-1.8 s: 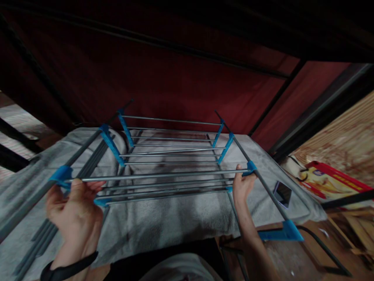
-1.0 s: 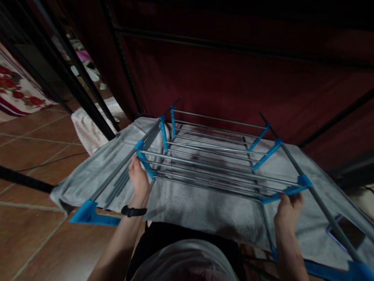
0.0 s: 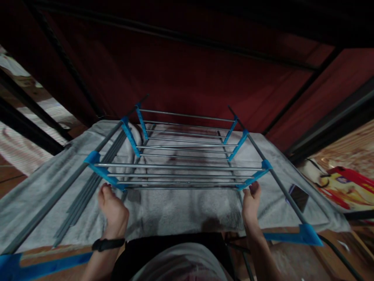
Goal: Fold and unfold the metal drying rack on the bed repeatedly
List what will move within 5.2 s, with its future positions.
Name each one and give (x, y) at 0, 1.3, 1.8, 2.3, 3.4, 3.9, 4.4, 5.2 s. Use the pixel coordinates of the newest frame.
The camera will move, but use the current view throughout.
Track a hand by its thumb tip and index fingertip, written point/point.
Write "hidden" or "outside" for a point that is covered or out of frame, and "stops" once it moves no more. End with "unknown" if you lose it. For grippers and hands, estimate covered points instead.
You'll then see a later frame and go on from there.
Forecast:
metal rack with blue plastic connectors: (182, 166) (191, 162) (184, 164) (179, 163) (178, 167) (183, 167) (183, 166) (183, 164)
right hand: (246, 190)/(252, 182) (178, 148)/(178, 151) (155, 147)/(158, 150) (151, 136)/(153, 140) (146, 137)/(144, 136) (125, 138)/(131, 132) (125, 139)/(133, 137) (132, 144)/(134, 142)

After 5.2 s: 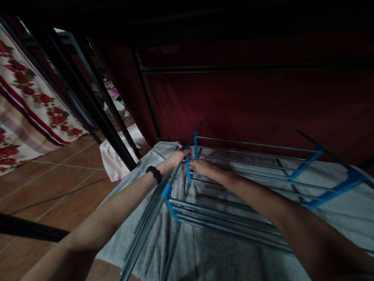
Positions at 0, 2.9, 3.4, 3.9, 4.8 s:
metal rack with blue plastic connectors: (247, 203) (252, 207) (252, 208) (248, 203) (255, 210)
left hand: (193, 149)/(193, 152) (192, 148)/(189, 151) (194, 148)/(191, 152) (195, 146)/(193, 153) (186, 145)/(189, 156)
right hand: (189, 168)/(189, 165) (279, 178)/(270, 170) (239, 175)/(241, 176) (222, 171)/(225, 173) (193, 198)/(190, 195)

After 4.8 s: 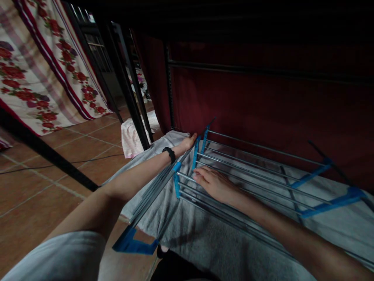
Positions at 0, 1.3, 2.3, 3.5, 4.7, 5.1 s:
metal rack with blue plastic connectors: (245, 197) (249, 202) (249, 204) (248, 203) (246, 195) (246, 195)
left hand: (196, 134)/(198, 145) (182, 163)/(187, 178) (184, 164)/(188, 179) (172, 178)/(176, 184) (174, 238)/(171, 240) (172, 233)/(175, 233)
right hand: (196, 176)/(193, 175) (196, 188)/(192, 188) (197, 188)/(193, 189) (201, 212)/(190, 201) (186, 202)/(182, 199) (187, 203)/(183, 201)

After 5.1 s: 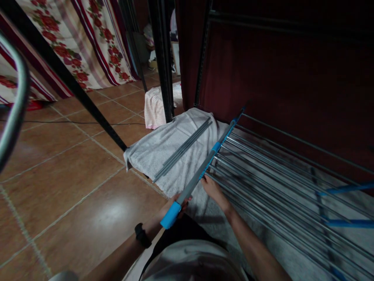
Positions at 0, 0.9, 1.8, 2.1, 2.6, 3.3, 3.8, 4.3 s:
left hand: (189, 199)/(189, 200) (188, 200)/(189, 201) (190, 195)/(192, 195) (191, 196)/(193, 194) (192, 195)/(193, 193) (187, 183)/(186, 183) (182, 195)/(186, 207) (181, 192)/(184, 206)

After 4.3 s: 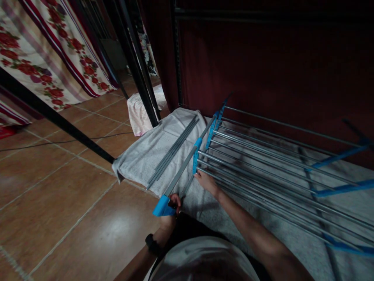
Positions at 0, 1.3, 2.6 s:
metal rack with blue plastic connectors: (256, 173) (264, 177) (264, 179)
left hand: (175, 193)/(181, 207) (201, 154)/(199, 141) (202, 151)/(205, 147)
right hand: (195, 175)/(194, 174) (209, 157)/(203, 149) (208, 157)/(210, 158)

